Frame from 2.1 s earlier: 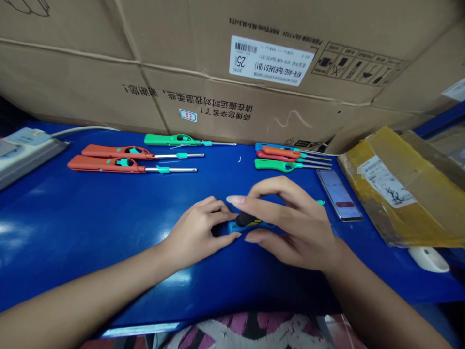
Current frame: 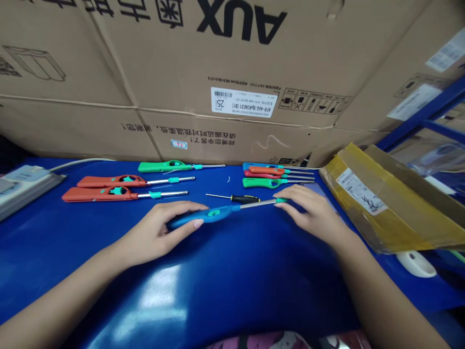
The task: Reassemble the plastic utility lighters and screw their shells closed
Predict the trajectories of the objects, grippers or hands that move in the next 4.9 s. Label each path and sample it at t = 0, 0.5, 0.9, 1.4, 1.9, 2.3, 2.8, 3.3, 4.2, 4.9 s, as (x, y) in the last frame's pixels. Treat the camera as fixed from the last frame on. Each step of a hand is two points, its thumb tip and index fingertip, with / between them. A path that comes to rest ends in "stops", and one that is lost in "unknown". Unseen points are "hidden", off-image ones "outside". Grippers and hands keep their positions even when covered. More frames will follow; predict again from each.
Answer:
blue utility lighter: (215, 214) (228, 231) (229, 235) (225, 205) (275, 167) (268, 165) stops
orange utility lighter body: (100, 195) (100, 195) (100, 195) (100, 195) (100, 195) (100, 195) (102, 195) (106, 202) (236, 245) (227, 248)
orange lighter shell cover: hidden hidden hidden hidden hidden hidden hidden hidden (234, 239) (232, 216)
metal lighter nozzle with collar and wires: (163, 194) (163, 194) (163, 194) (163, 194) (163, 194) (163, 194) (163, 195) (168, 197) (279, 240) (279, 246)
teal lighter trigger: (116, 191) (116, 191) (116, 191) (116, 191) (116, 191) (116, 191) (118, 191) (125, 198) (245, 237) (240, 243)
left hand: (202, 224)/(209, 211) (219, 237)/(225, 237) (222, 240)/(214, 260) (221, 213)/(225, 203) (271, 171)/(271, 161) (252, 167)/(254, 161) (126, 208)/(121, 192) (121, 207)/(131, 207) (226, 253)/(234, 231) (203, 258)/(210, 245)
right hand: (278, 205)/(275, 201) (251, 233)/(244, 219) (256, 231)/(249, 233) (255, 219)/(245, 209) (255, 212)/(243, 199) (260, 205)/(247, 198) (257, 203)/(249, 195) (260, 202)/(253, 194) (259, 244)/(265, 244) (268, 256)/(271, 251)

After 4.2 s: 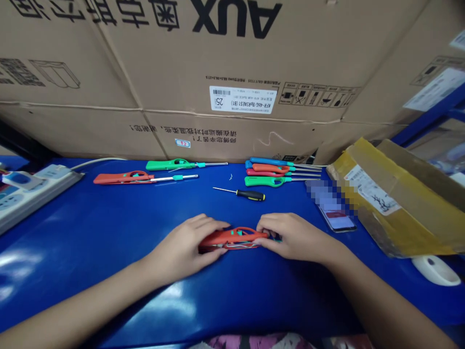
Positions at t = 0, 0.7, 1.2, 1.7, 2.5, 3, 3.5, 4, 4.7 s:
orange utility lighter body: (231, 239) (222, 243) (228, 237) (226, 240) (227, 244) (229, 250) (228, 249) (232, 251) (232, 251)
orange lighter shell cover: (231, 235) (230, 213) stops
metal lighter nozzle with collar and wires: (276, 237) (277, 243) (281, 223) (283, 232) (284, 232) (287, 231) (286, 229) (279, 231) (270, 233)
clear lighter fuel tank: hidden (204, 239) (209, 241) (210, 241) (217, 234) (218, 232) (218, 231) (213, 231) (215, 234)
teal lighter trigger: (240, 233) (236, 239) (241, 230) (241, 234) (241, 241) (242, 244) (240, 243) (249, 221) (250, 225)
left hand: (224, 248)/(232, 227) (201, 252)/(209, 239) (212, 253)/(220, 239) (214, 246)/(223, 242) (222, 256)/(227, 235) (220, 258)/(225, 247) (220, 257)/(224, 246) (215, 234)/(221, 228) (243, 184)/(242, 185)
right hand: (257, 241)/(263, 241) (266, 252)/(269, 248) (268, 226)/(271, 229) (270, 238)/(269, 234) (240, 237)/(238, 237) (244, 225)/(244, 228) (251, 245)/(254, 251) (257, 224)/(259, 223) (256, 235)/(258, 233)

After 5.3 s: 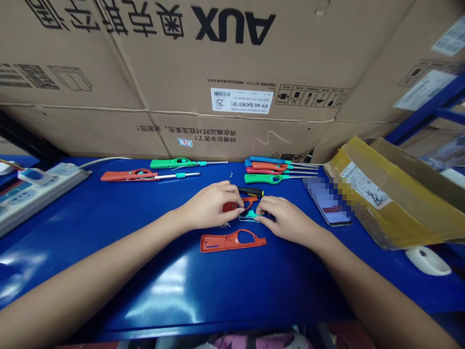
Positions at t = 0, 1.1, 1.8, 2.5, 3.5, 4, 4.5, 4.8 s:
metal lighter nozzle with collar and wires: hidden (270, 226) (273, 218) (266, 250) hidden hidden hidden hidden
teal lighter trigger: (251, 214) (218, 217) (227, 228) (235, 237) (244, 227) (243, 240) (240, 241) (240, 241)
left hand: (243, 211)/(244, 212) (221, 215)/(222, 209) (231, 236)/(233, 224) (237, 244)/(241, 232) (235, 238)/(237, 223) (234, 237)/(234, 228) (234, 237)/(234, 231) (234, 238)/(235, 233)
right hand: (258, 217)/(260, 218) (260, 228)/(261, 231) (258, 217)/(258, 219) (248, 254)/(249, 255) (249, 234)/(255, 239) (254, 246)/(260, 251) (245, 250)/(245, 240) (242, 251)/(241, 241)

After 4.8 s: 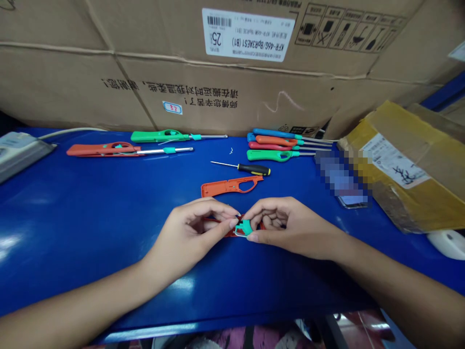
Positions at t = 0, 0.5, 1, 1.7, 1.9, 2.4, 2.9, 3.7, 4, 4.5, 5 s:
left hand: (238, 223)/(239, 217) (237, 223)/(237, 220) (236, 221)/(236, 222) (235, 220)/(235, 220) (235, 230)/(245, 218) (228, 237)/(246, 213) (230, 236)/(244, 216) (233, 241)/(246, 219) (238, 238)/(243, 225) (237, 234)/(240, 227) (239, 232)/(244, 217)
right hand: (248, 238)/(245, 226) (250, 238)/(248, 230) (250, 235)/(247, 228) (249, 228)/(244, 222) (249, 228)/(244, 222) (247, 229)/(246, 227) (249, 222)/(245, 210) (251, 239)/(247, 230) (250, 241)/(246, 234) (251, 235)/(241, 226) (253, 229)/(240, 210)

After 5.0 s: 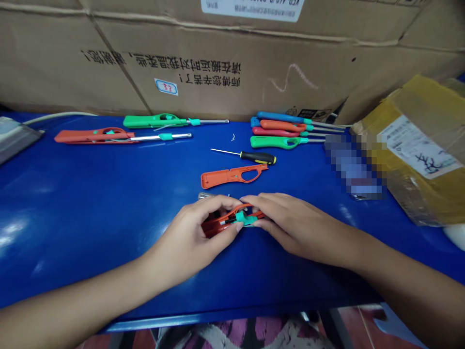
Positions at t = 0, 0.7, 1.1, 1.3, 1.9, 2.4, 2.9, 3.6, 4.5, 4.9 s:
metal lighter nozzle with collar and wires: hidden hidden (285, 224) (290, 221) (284, 207) (286, 201) (288, 202) (297, 202) stops
teal lighter trigger: (246, 218) (247, 219) (247, 220) (243, 216) (239, 212) (238, 211) (237, 213) (243, 212) stops
left hand: (242, 225)/(247, 210) (243, 224)/(249, 208) (242, 224)/(246, 211) (239, 219)/(244, 206) (232, 213)/(241, 199) (231, 211)/(241, 198) (229, 208)/(242, 200) (231, 214)/(243, 206) (230, 216)/(241, 213) (232, 220)/(239, 217)
right hand: (257, 222)/(242, 201) (256, 225)/(241, 209) (257, 224)/(248, 217) (271, 227)/(270, 215) (279, 208)/(274, 217) (277, 212)/(269, 213) (256, 211)/(264, 216) (253, 217)/(251, 218) (242, 228)/(245, 225) (267, 216)/(266, 222)

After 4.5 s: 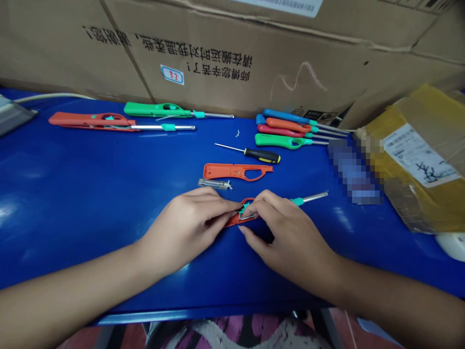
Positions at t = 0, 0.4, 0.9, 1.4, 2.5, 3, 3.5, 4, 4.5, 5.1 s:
left hand: (234, 213)/(245, 210) (236, 216)/(243, 214) (235, 218)/(246, 214) (233, 216)/(248, 215) (231, 213)/(248, 216) (242, 222)/(247, 218) stops
right hand: (244, 226)/(247, 222) (270, 214)/(269, 220) (274, 224)/(272, 228) (264, 233)/(256, 229) (262, 262)/(249, 223) (270, 257)/(250, 223) (262, 247)/(254, 221) (264, 256)/(249, 224) (264, 249)/(250, 220) (263, 241)/(253, 220)

